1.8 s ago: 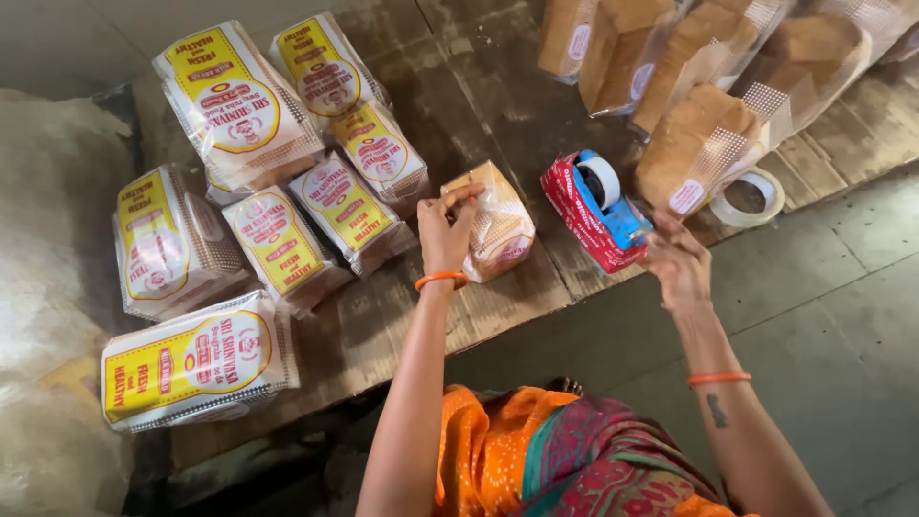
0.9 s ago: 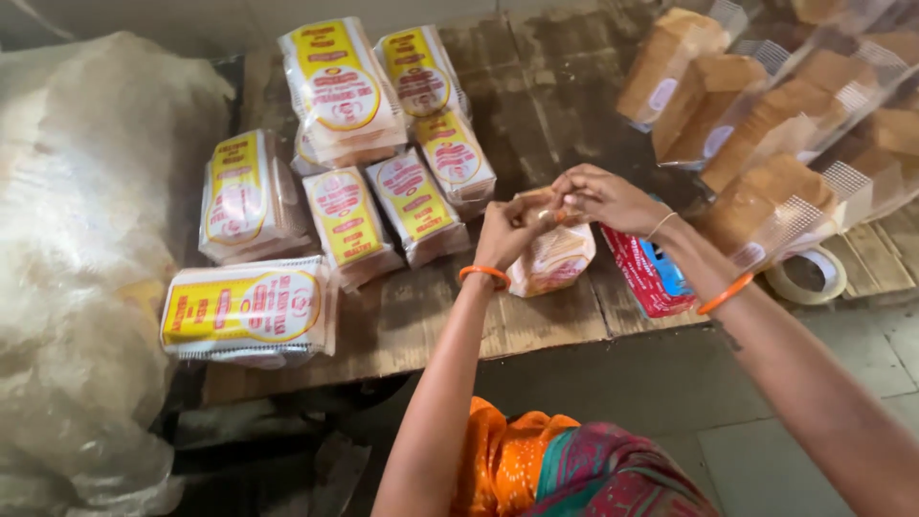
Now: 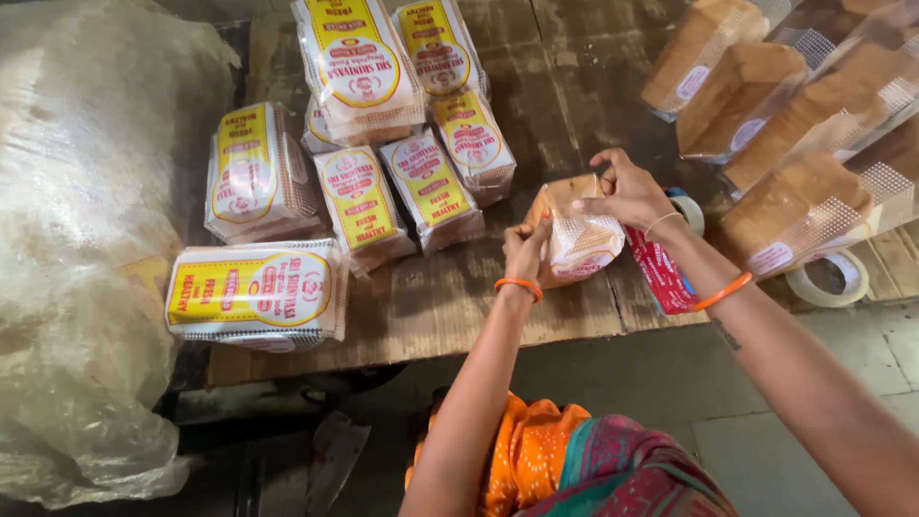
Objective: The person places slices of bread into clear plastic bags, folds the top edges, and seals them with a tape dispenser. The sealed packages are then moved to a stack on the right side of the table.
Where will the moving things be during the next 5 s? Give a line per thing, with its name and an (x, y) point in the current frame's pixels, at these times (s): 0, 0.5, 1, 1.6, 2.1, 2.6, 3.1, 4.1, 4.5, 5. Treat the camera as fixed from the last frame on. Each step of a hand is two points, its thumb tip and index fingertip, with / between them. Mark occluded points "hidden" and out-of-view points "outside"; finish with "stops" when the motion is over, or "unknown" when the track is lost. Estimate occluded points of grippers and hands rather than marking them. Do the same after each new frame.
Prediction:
small bag of sliced bread: (577, 230) (584, 225) (464, 285) (444, 288) stops
small bag of sliced bread: (794, 215) (794, 215) (794, 215) (895, 246) outside (746, 253) (688, 268) (663, 257) (656, 253) (655, 271)
red and blue tape dispenser: (669, 261) (669, 261) (669, 261) (711, 274) (768, 306) (819, 258) (818, 264) (809, 258) stops
left hand: (547, 218)/(534, 229) (539, 240)/(524, 223) (464, 260)/(465, 251) outside outside (759, 246)/(775, 247) (715, 266)/(696, 254) (705, 278)/(692, 234) (698, 273)/(677, 233) (660, 292)/(636, 252)
right hand: (577, 209)/(597, 165) (634, 200)/(629, 169) (490, 322)/(480, 308) (723, 317)/(781, 298) (806, 320)/(831, 301) (859, 302)/(918, 248) (821, 243)/(823, 228) (693, 202)/(686, 155) (707, 272)/(685, 238) (716, 291)/(696, 246)

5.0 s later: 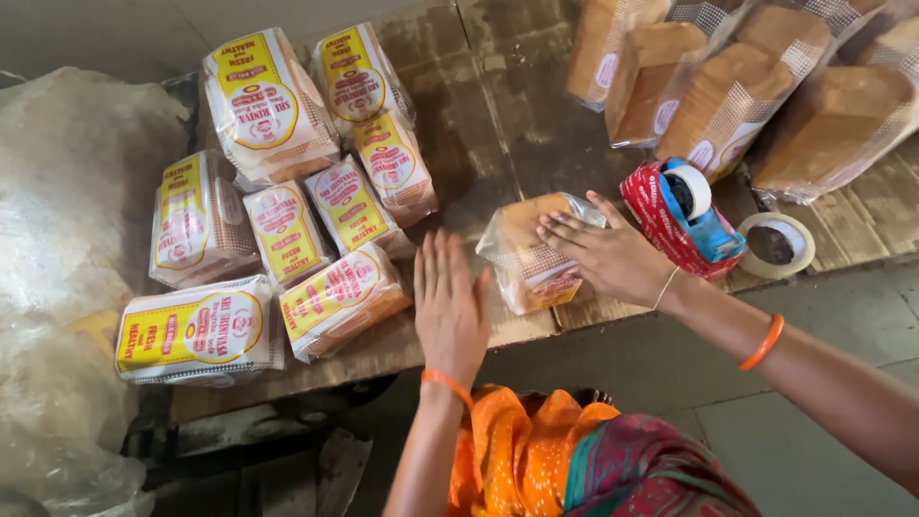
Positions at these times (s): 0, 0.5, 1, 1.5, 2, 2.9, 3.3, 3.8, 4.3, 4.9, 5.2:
left hand: (495, 278)/(466, 242) (555, 280)/(544, 233) (545, 274)/(544, 232) (545, 270)/(550, 231) (572, 279)/(557, 239) (532, 224)/(508, 217) (527, 279)/(473, 218) (503, 229)/(476, 195) (561, 272)/(527, 231) (558, 255)/(517, 207) (534, 229)/(496, 224)
right hand: (573, 266)/(542, 225) (596, 253)/(631, 199) (721, 206)/(725, 196) (748, 263)/(761, 265) (723, 255)/(723, 245) (576, 289)/(609, 255) (583, 240)/(600, 193) (564, 209)/(565, 184) (563, 201)/(561, 194) (566, 219)/(563, 212) (547, 263)/(547, 244)

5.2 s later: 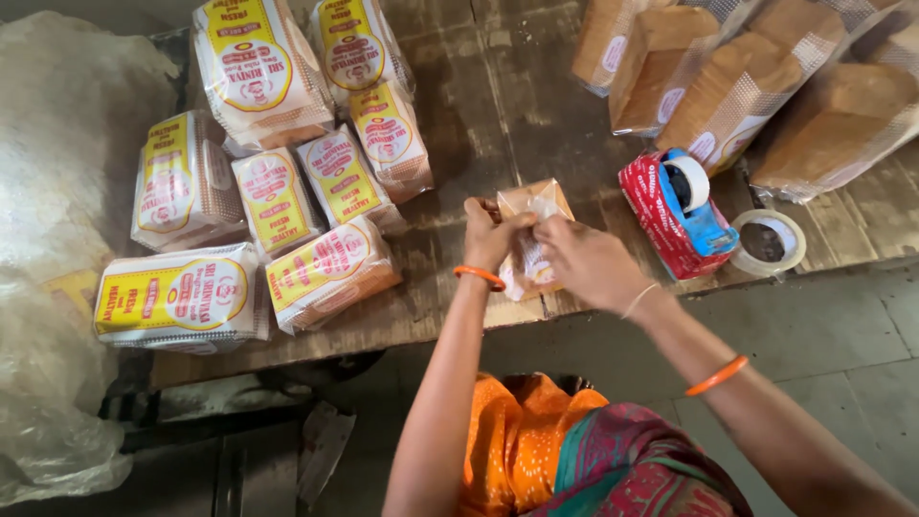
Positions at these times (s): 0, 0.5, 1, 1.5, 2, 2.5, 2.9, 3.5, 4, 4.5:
small bag of sliced bread: (534, 238) (540, 231) (544, 229) (538, 239) (527, 242) (537, 231) (528, 230) (446, 87) stops
small bag of sliced bread: (606, 40) (606, 40) (606, 40) (606, 40) (606, 40) (606, 40) (606, 40) (606, 40) (618, 10) (571, 12)
left hand: (531, 214)/(493, 207) (521, 219)/(526, 209) (529, 218)/(538, 206) (518, 232)/(530, 211) (507, 212)/(507, 226) (511, 230)/(500, 242) (486, 265)/(478, 257) (480, 159)/(477, 153) outside outside
right hand: (544, 247)/(545, 228) (708, 217)/(709, 213) (721, 256)/(731, 262) (611, 206)/(596, 181) (543, 209)/(525, 203) (537, 215)/(546, 167) (550, 257)/(505, 215) (530, 98)/(531, 102) outside outside

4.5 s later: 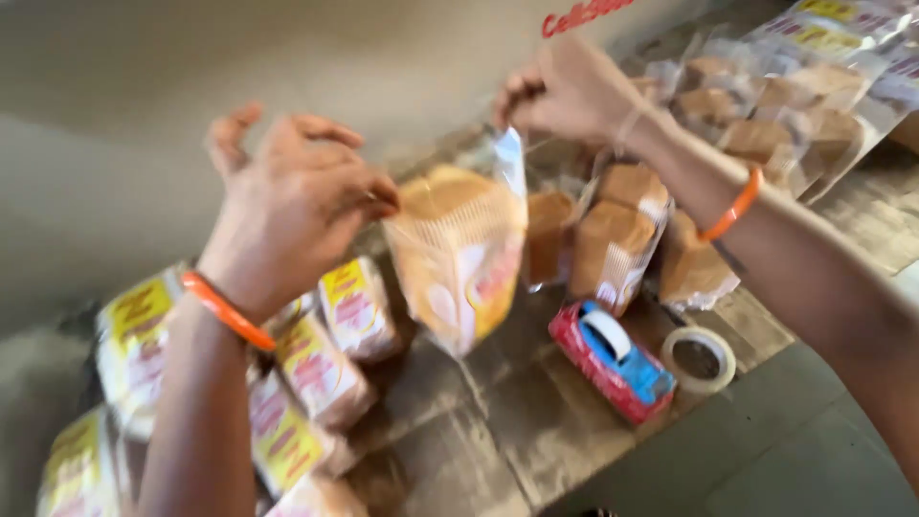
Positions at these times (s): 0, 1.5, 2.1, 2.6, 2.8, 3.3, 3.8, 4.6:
small bag of sliced bread: (457, 251) (508, 383) (502, 375) (499, 386) (494, 389) (501, 371) (508, 368) (511, 369)
left hand: (379, 209)/(386, 208) (547, 429)/(521, 385) (541, 396)/(504, 363) (496, 406)/(460, 374) (482, 468)/(444, 432) (510, 406)/(490, 368) (512, 408)/(499, 372) (520, 404)/(516, 370)
right hand: (515, 122)/(500, 123) (572, 408)/(551, 367) (507, 335)/(487, 343) (540, 417)/(502, 365) (534, 404)/(496, 366) (549, 410)/(531, 358) (561, 322)/(558, 314) (674, 360)/(685, 362)

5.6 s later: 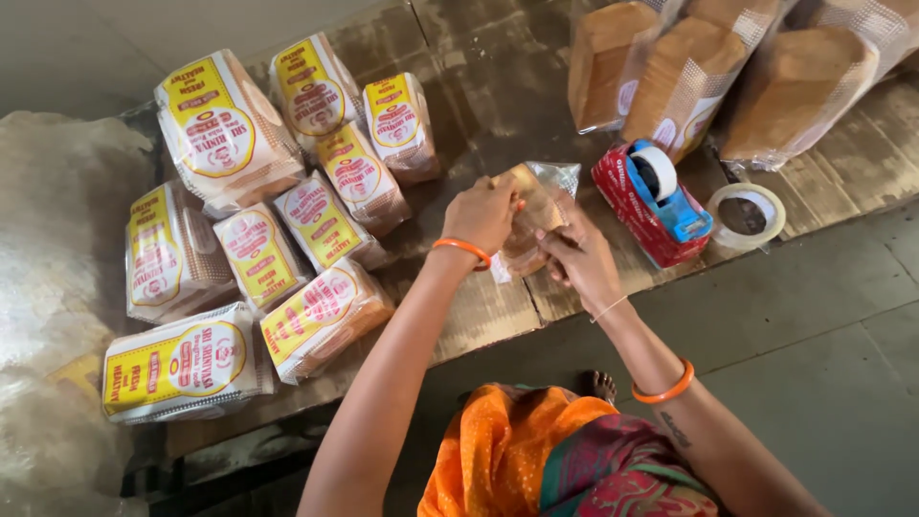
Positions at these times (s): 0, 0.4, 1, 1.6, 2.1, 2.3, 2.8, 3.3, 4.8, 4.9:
small bag of sliced bread: (530, 218) (526, 222) (524, 219) (522, 214) (530, 206) (524, 208) (517, 216) (520, 216) (483, 233) (479, 231)
left hand: (520, 200)/(512, 191) (505, 201)/(492, 182) (476, 207)/(454, 146) (467, 214)/(447, 193) (559, 224)/(529, 181) (568, 231)/(532, 195) (513, 195)/(480, 190) (515, 198)/(518, 179) (500, 192)/(504, 186) (490, 188)/(494, 198)
right hand: (537, 235)/(541, 214) (543, 252)/(576, 218) (566, 159)/(565, 145) (612, 147)/(607, 123) (539, 165)/(534, 158) (535, 170)/(533, 165) (528, 247)/(523, 215) (688, 199)/(682, 203) (515, 180)/(506, 183) (516, 179)/(501, 172)

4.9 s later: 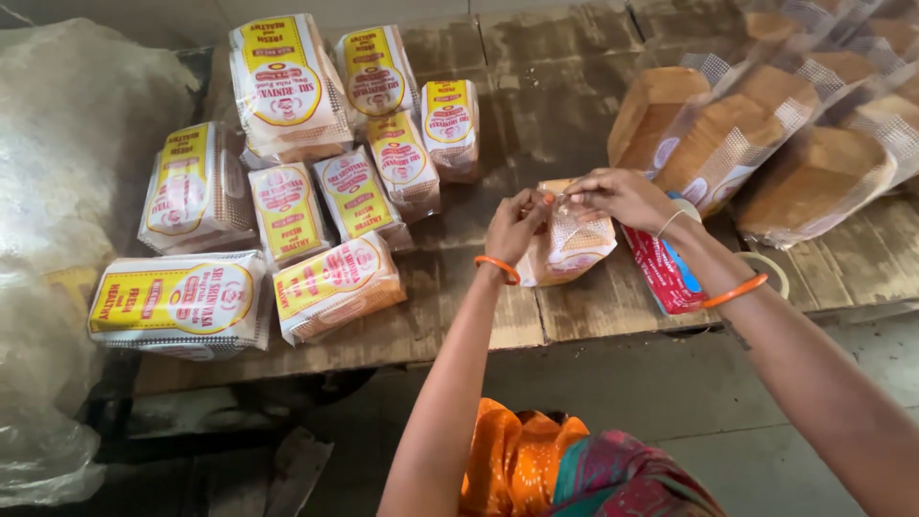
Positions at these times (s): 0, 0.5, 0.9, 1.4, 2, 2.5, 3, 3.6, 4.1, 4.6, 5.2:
small bag of sliced bread: (569, 233) (575, 225) (561, 224) (559, 119) (549, 112) stops
small bag of sliced bread: (656, 118) (656, 118) (656, 118) (656, 118) (700, 115) (638, 148) (572, 277) (556, 268) (551, 260) (542, 240) (543, 244)
left hand: (552, 204)/(551, 215) (549, 220)/(549, 219) (526, 219)/(525, 236) (485, 242)/(478, 239) (720, 65)/(718, 46) (633, 58)/(634, 48) (569, 279)/(586, 234) (538, 258)/(539, 244) (578, 291)/(568, 249) (567, 270)/(550, 222) (533, 251)/(508, 210)
right hand: (580, 202)/(566, 192) (573, 207)/(592, 168) (583, 221)/(565, 158) (581, 142)/(583, 148) (727, 28)/(720, 27) (773, 27)/(760, 23) (639, 245)/(632, 233) (594, 327)/(585, 276) (612, 256)/(600, 230) (577, 213)/(560, 206) (561, 267)/(555, 220)

